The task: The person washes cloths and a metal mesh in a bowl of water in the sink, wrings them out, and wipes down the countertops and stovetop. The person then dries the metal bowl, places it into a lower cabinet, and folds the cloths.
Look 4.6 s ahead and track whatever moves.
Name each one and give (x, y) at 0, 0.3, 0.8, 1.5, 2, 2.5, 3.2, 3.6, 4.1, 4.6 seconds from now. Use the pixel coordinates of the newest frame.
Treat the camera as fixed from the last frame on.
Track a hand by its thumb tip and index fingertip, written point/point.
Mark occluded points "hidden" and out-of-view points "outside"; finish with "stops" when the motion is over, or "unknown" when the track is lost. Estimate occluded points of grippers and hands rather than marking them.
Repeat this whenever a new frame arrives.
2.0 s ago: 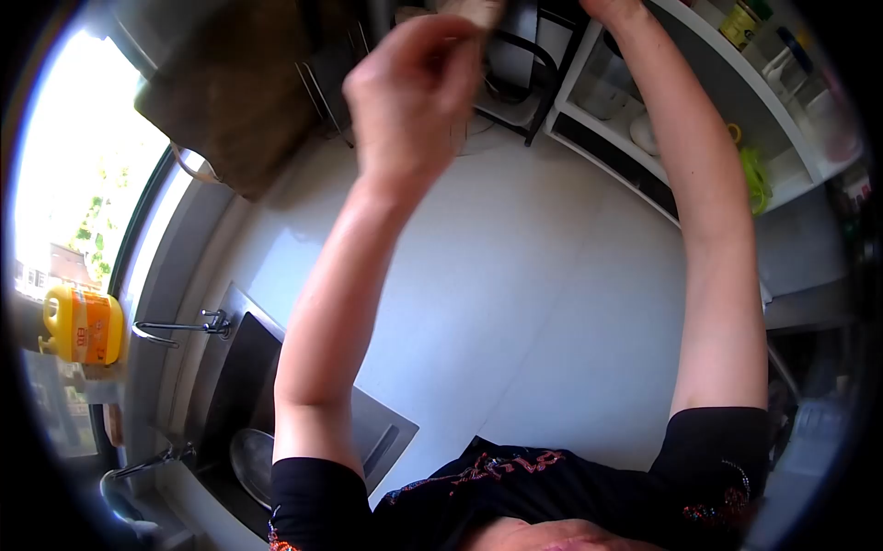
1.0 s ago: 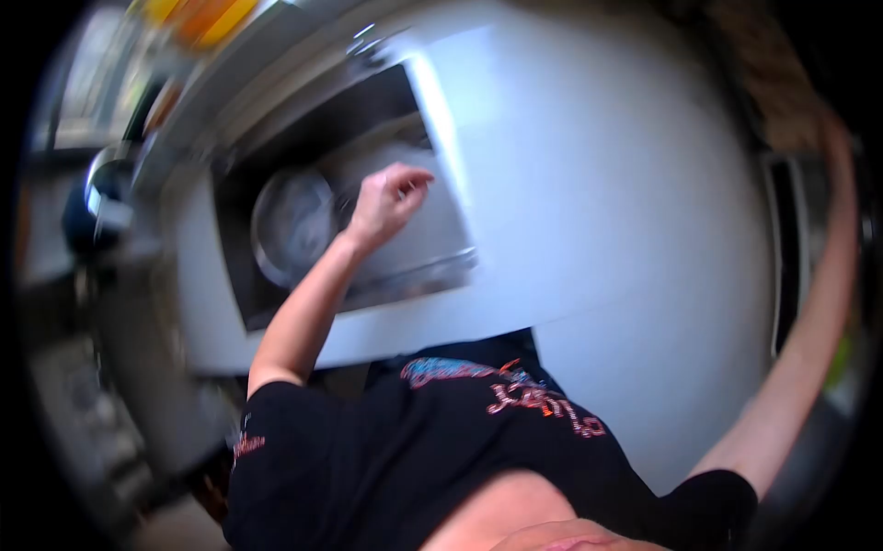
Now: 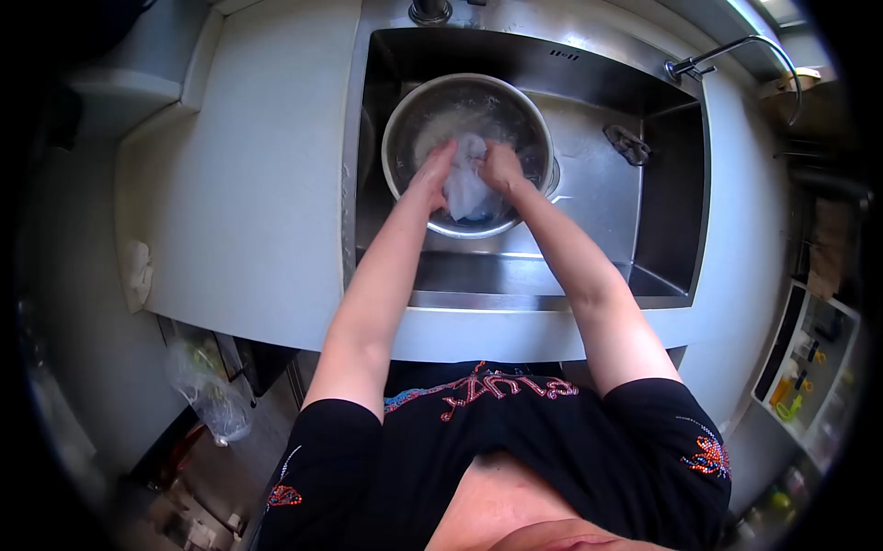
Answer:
white striped cloth with blue trim: (468, 179) (467, 153) (475, 173) (466, 166) (464, 143) (447, 162) (457, 153) (471, 136) (476, 194) (502, 154)
left hand: (450, 141)/(457, 150) (461, 149)/(478, 151) (455, 177)/(453, 173) (453, 197)/(454, 177) (449, 163)/(444, 142) (436, 141)/(448, 142) (445, 132)/(448, 133) (437, 136)/(422, 119) (462, 145)/(488, 159) (480, 139)/(522, 133)
right hand: (470, 161)/(480, 147) (440, 166)/(454, 164) (493, 172)/(493, 168) (480, 161)/(491, 146) (492, 129)/(500, 125) (438, 159)/(431, 161) (459, 144)/(466, 144) (496, 138)/(504, 131) (463, 265)/(454, 242) (538, 111)/(492, 111)

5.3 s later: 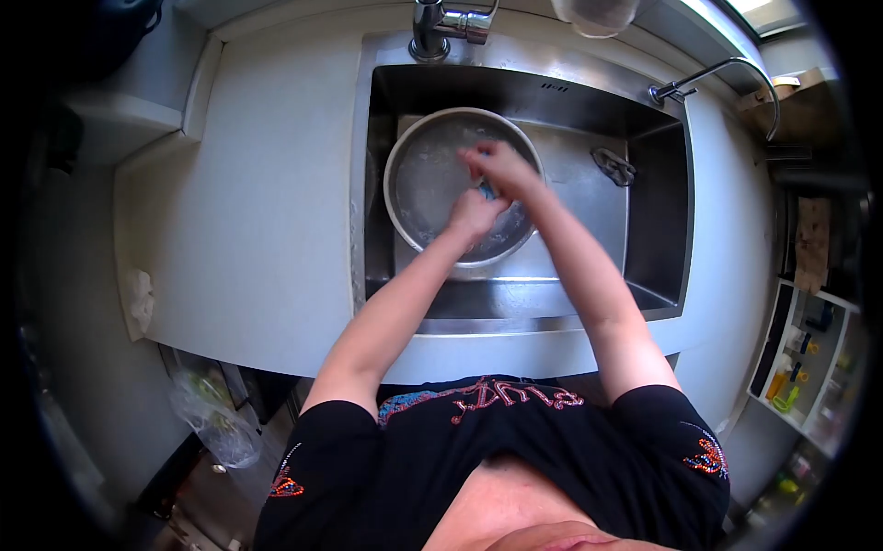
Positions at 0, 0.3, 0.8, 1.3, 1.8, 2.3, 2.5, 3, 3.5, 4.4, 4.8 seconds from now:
white striped cloth with blue trim: (486, 189) (511, 170) (484, 191) (500, 183) (554, 234) (550, 284) (530, 238) (399, 380) (128, 192) (257, 136) (361, 102)
left hand: (504, 201)/(495, 206) (494, 146)/(527, 168) (499, 198)/(491, 190) (515, 202)/(486, 165) (548, 226)/(561, 210) (513, 249)/(519, 232) (484, 278)/(486, 262) (331, 381)/(323, 358) (104, 255)/(109, 250) (207, 321)/(206, 313) (206, 323)/(204, 315)
right hand: (465, 156)/(471, 165) (585, 125)/(545, 136) (469, 149)/(478, 166) (508, 181)/(500, 194) (571, 271)/(562, 235) (641, 274)/(617, 252) (628, 227)/(607, 199) (406, 332)/(389, 290) (181, 119)/(184, 112) (226, 134)/(226, 101) (354, 78)/(356, 60)

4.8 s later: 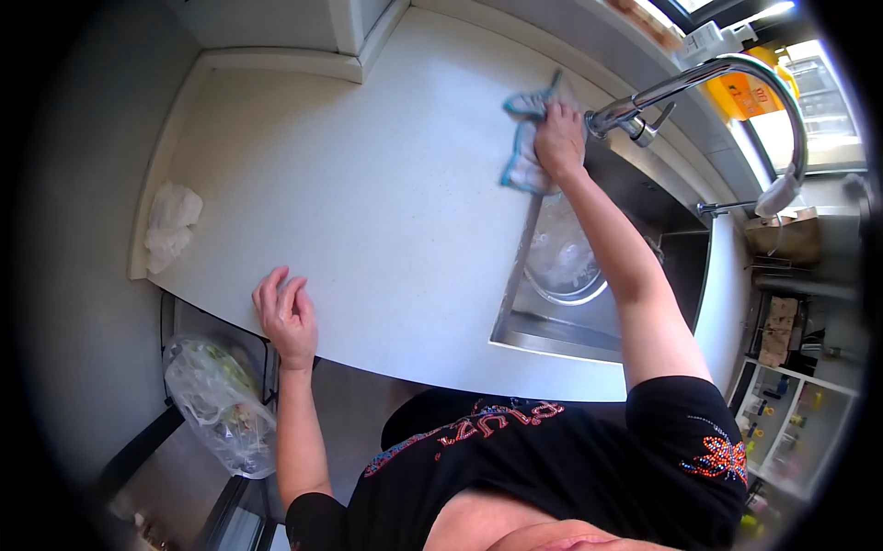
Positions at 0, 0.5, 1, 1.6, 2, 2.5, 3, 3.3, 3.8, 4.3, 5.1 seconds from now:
white striped cloth with blue trim: (537, 141) (498, 102) (483, 117) (441, 47) (312, 169) (384, 245) (438, 265) (470, 276) (668, 365) (697, 263) (597, 147)
left hand: (297, 292)/(301, 281) (293, 293)/(296, 284) (292, 293)/(293, 282) (300, 296)/(298, 285) (296, 303)/(290, 294) (272, 295)/(270, 284) (278, 288)/(278, 277) (277, 285)/(273, 273) (273, 270)/(267, 261) (479, 220)/(474, 197) (488, 222)/(485, 195)
right hand: (544, 119)/(547, 105) (493, 130)/(493, 100) (503, 135)/(493, 117) (412, 28)/(415, 15) (296, 180)/(280, 158) (396, 272)/(368, 252) (530, 83)/(540, 65) (469, 314)/(467, 286) (664, 378)/(673, 364) (717, 264)/(718, 255) (613, 159)/(606, 143)

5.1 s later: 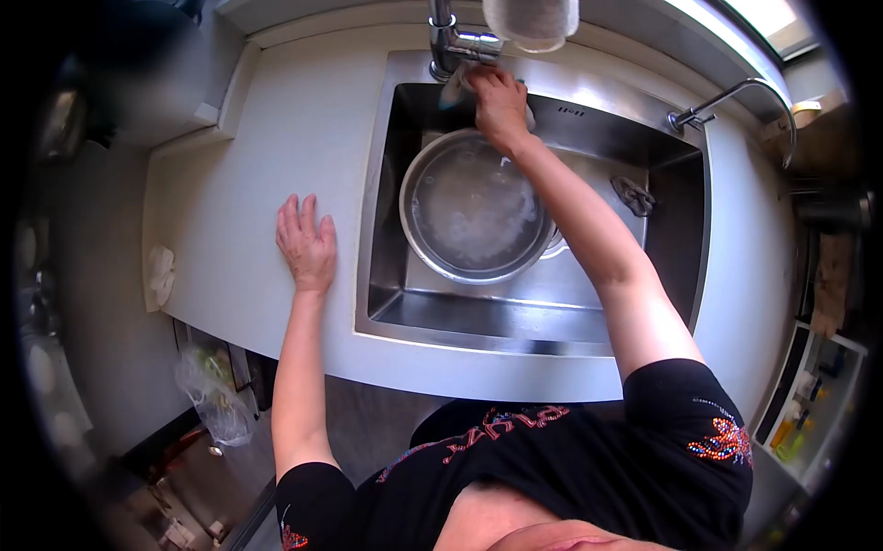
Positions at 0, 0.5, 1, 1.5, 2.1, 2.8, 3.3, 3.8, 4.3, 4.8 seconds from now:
white striped cloth with blue trim: (476, 90) (332, 150) (344, 236) (252, 207) (285, 281) (204, 209) (155, 152) hidden hidden hidden
left hand: (325, 221)/(311, 198) (322, 222)/(299, 200) (288, 230)/(280, 227) (189, 240)/(191, 226) (279, 328)/(284, 309) (166, 211)/(162, 190) (111, 183)/(109, 171) unknown
right hand: (483, 96)/(469, 82) (339, 173)/(323, 159) (341, 231)/(340, 212) (230, 155)/(248, 139) (357, 306)/(377, 309) (293, 160)/(302, 146) (231, 1)/(241, 0) unknown

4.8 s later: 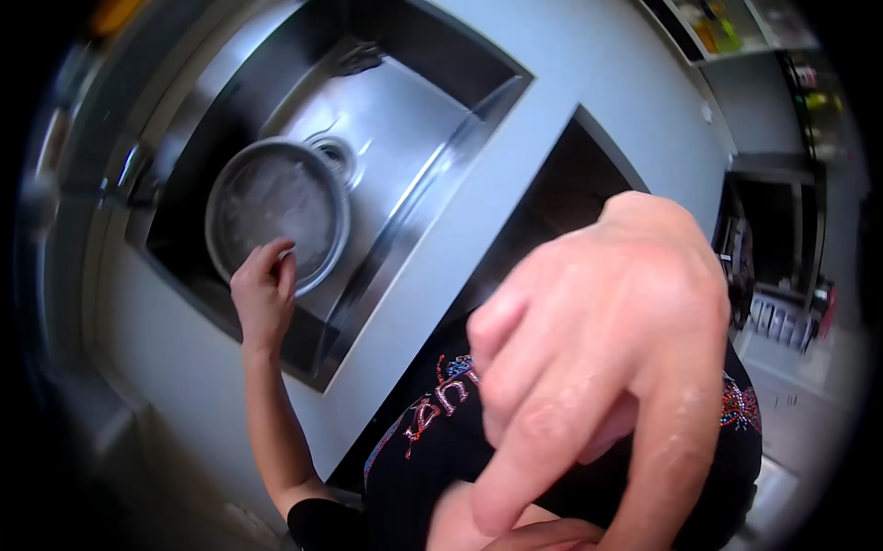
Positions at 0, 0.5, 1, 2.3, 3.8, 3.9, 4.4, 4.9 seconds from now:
small white cloth: (706, 112) (706, 112) (706, 112) (266, 174) (266, 220) (254, 220) (261, 207) (248, 196)
left hand: (286, 256)/(287, 245) (304, 249)/(303, 241) (279, 244)/(277, 240) (311, 258)/(309, 251) (244, 216)/(253, 206) (241, 219)/(247, 214) (238, 198)/(246, 196) (240, 196)/(234, 191)
right hand: (617, 394)/(593, 413) (684, 138)/(676, 123) (685, 125)/(682, 123) (276, 165)/(266, 167) (259, 211)/(262, 212) (266, 178)/(265, 175) (303, 157)/(303, 162) (313, 153)/(314, 159)

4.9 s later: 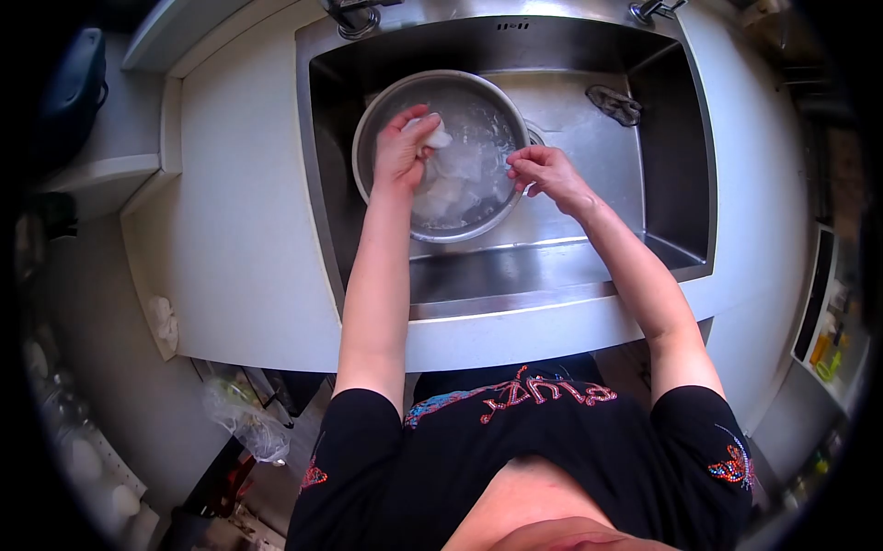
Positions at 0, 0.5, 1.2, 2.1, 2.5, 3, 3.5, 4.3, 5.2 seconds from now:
small white cloth: (432, 135) (424, 124) (440, 146) (473, 178) (456, 199) (445, 217) (381, 241) (425, 171) (133, 33)
left hand: (423, 123)/(421, 112) (425, 103)/(422, 101) (424, 112)/(435, 132) (465, 166)/(465, 140) (464, 186)/(452, 156) (440, 182)/(434, 154) (396, 150)/(387, 126) (411, 166)/(395, 121) (152, 20)/(152, 15)
right hand: (516, 161)/(510, 164) (520, 163)/(513, 164) (521, 161)/(514, 163) (492, 147)/(493, 150) (481, 160)/(480, 157) (510, 160)/(484, 133) (491, 149)/(472, 113) (453, 142)/(436, 114) (498, 153)/(493, 140)

